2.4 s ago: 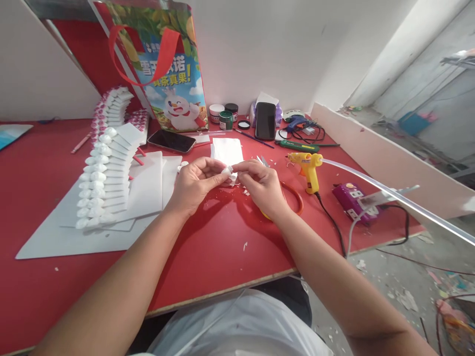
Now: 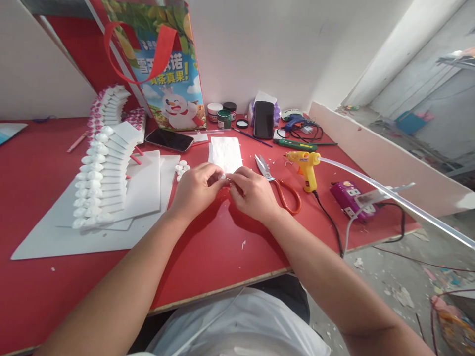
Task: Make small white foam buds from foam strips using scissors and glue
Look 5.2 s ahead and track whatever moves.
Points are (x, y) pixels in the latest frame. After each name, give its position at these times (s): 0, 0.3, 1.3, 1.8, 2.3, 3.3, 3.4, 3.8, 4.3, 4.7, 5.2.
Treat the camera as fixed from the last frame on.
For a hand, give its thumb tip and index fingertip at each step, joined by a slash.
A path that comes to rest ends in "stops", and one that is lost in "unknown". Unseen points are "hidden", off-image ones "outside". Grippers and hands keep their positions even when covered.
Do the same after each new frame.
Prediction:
left hand: (228, 178)/(223, 181) (234, 178)/(220, 183) (228, 179)/(220, 183) (228, 180)/(219, 183) (228, 179)/(220, 182) (232, 179)/(232, 172) (233, 180)/(236, 173) (235, 171)/(232, 170) (233, 171)/(236, 165) (233, 173)/(237, 172) (233, 171)/(237, 167)
right hand: (232, 184)/(222, 180) (236, 178)/(227, 176) (236, 179)/(227, 179) (229, 172)/(239, 178) (232, 165)/(239, 179) (226, 173)/(234, 181) (227, 172)/(236, 183) (231, 171)/(231, 166) (229, 170)/(230, 174) (226, 174)/(230, 175) (232, 174)/(230, 171)

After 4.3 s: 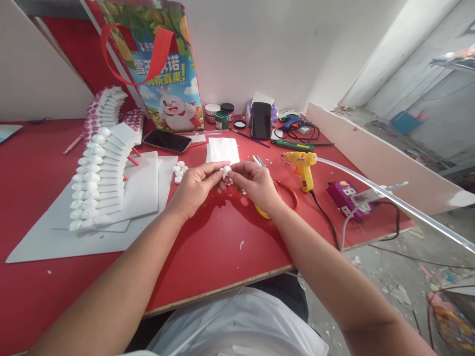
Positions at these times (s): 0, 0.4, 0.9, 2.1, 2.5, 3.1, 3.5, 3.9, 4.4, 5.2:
scissors with yellow and red handles: (275, 184) (275, 184) (275, 184) (275, 184) (266, 182) (280, 186) (259, 196) (254, 196) (255, 200) (275, 192)
left hand: (230, 171)/(233, 165) (230, 173)/(234, 172) (231, 172)/(234, 167) (234, 172)/(229, 166) (225, 169)/(221, 159) (222, 168)/(221, 162) (233, 175)/(227, 169) (236, 178)/(233, 173) (235, 180)/(231, 173) (236, 177)/(233, 167)
right hand: (226, 170)/(227, 174) (223, 175)/(228, 175) (229, 174)/(227, 171) (231, 176)/(229, 170) (266, 192)/(274, 189) (271, 193)/(275, 182) (243, 214)/(257, 190) (237, 214)/(252, 188) (239, 214)/(252, 194) (258, 201)/(270, 190)

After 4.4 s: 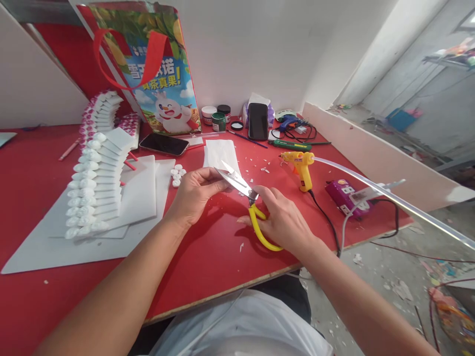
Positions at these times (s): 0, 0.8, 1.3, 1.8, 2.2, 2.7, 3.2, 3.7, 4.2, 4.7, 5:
scissors with yellow and red handles: (254, 202) (273, 194) (257, 201) (256, 201) (257, 203) (272, 193) (257, 202) (258, 202) (260, 205) (268, 197) (264, 200)
right hand: (238, 216)/(251, 195) (256, 202)/(269, 191) (237, 216)/(255, 194) (239, 211)/(255, 195) (244, 209)/(255, 197) (256, 199)/(267, 191) (238, 218)/(255, 193) (240, 214)/(256, 195) (246, 213)/(258, 199) (251, 201)/(265, 192) (245, 212)/(259, 190)

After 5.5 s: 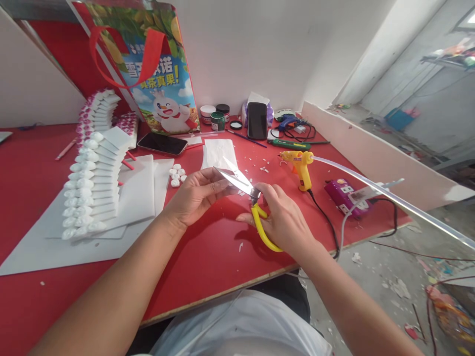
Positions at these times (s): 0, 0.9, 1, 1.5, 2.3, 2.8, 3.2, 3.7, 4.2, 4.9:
small white foam bud: (225, 173) (220, 170) (219, 170) (209, 166) (172, 190) (171, 187) (171, 186) (174, 183) stops
scissors with yellow and red handles: (255, 201) (264, 178) (263, 176) (260, 173) (263, 195) stops
left hand: (231, 180)/(231, 173) (222, 173)/(223, 163) (224, 174)/(223, 164) (218, 172)/(213, 163) (177, 190)/(175, 194) (178, 191)/(173, 190) (172, 187)/(173, 191) (176, 193)/(170, 188) (176, 183)/(186, 179) (192, 155)/(193, 150)
right hand: (238, 211)/(253, 194) (263, 181)/(269, 178) (262, 180)/(269, 177) (261, 178)/(267, 176) (232, 157)/(232, 162) (236, 160)/(237, 168) (236, 161)/(237, 167) (242, 159)/(242, 168) (243, 158)/(242, 168) (222, 170)/(226, 163)

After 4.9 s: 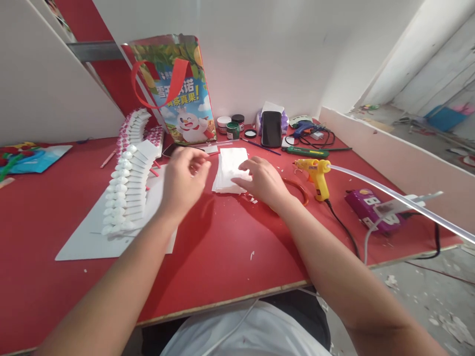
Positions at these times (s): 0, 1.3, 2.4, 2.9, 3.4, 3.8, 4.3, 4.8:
thin white foam sheet: (232, 168) (238, 154) (210, 178) (222, 176) (227, 193) (232, 196) (239, 207) (233, 200)
left hand: (208, 164)/(208, 160) (192, 185)/(191, 186) (225, 179)/(215, 166) (224, 178)/(216, 177) (219, 176)/(216, 175) (210, 180)/(218, 177) (227, 184)/(226, 190) (233, 188)/(232, 188)
right hand: (235, 179)/(239, 172) (252, 168)/(252, 170) (239, 169)/(240, 177) (247, 149)/(234, 165) (231, 185)/(232, 180) (241, 174)/(239, 173) (239, 182)/(234, 184) (231, 192)/(240, 188)

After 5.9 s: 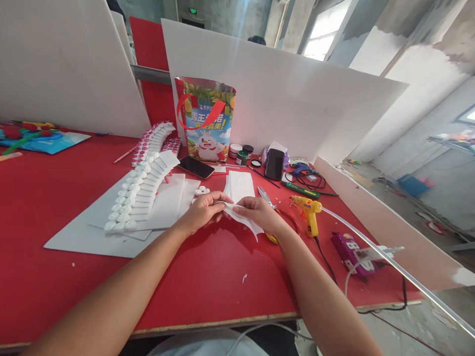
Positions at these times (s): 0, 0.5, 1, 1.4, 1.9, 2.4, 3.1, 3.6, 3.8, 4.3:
thin white foam sheet: (243, 219) (243, 226) (256, 234) (231, 209) (233, 212) (233, 209) (233, 210) (225, 208) (227, 208) (247, 226)
left hand: (229, 206)/(232, 203) (236, 210)/(231, 210) (231, 208)/(231, 208) (238, 200)/(224, 218) (234, 210)/(226, 220) (232, 204)/(226, 217) (234, 210)/(226, 218) (226, 202)/(225, 213) (227, 206)/(222, 211) (233, 202)/(228, 212)

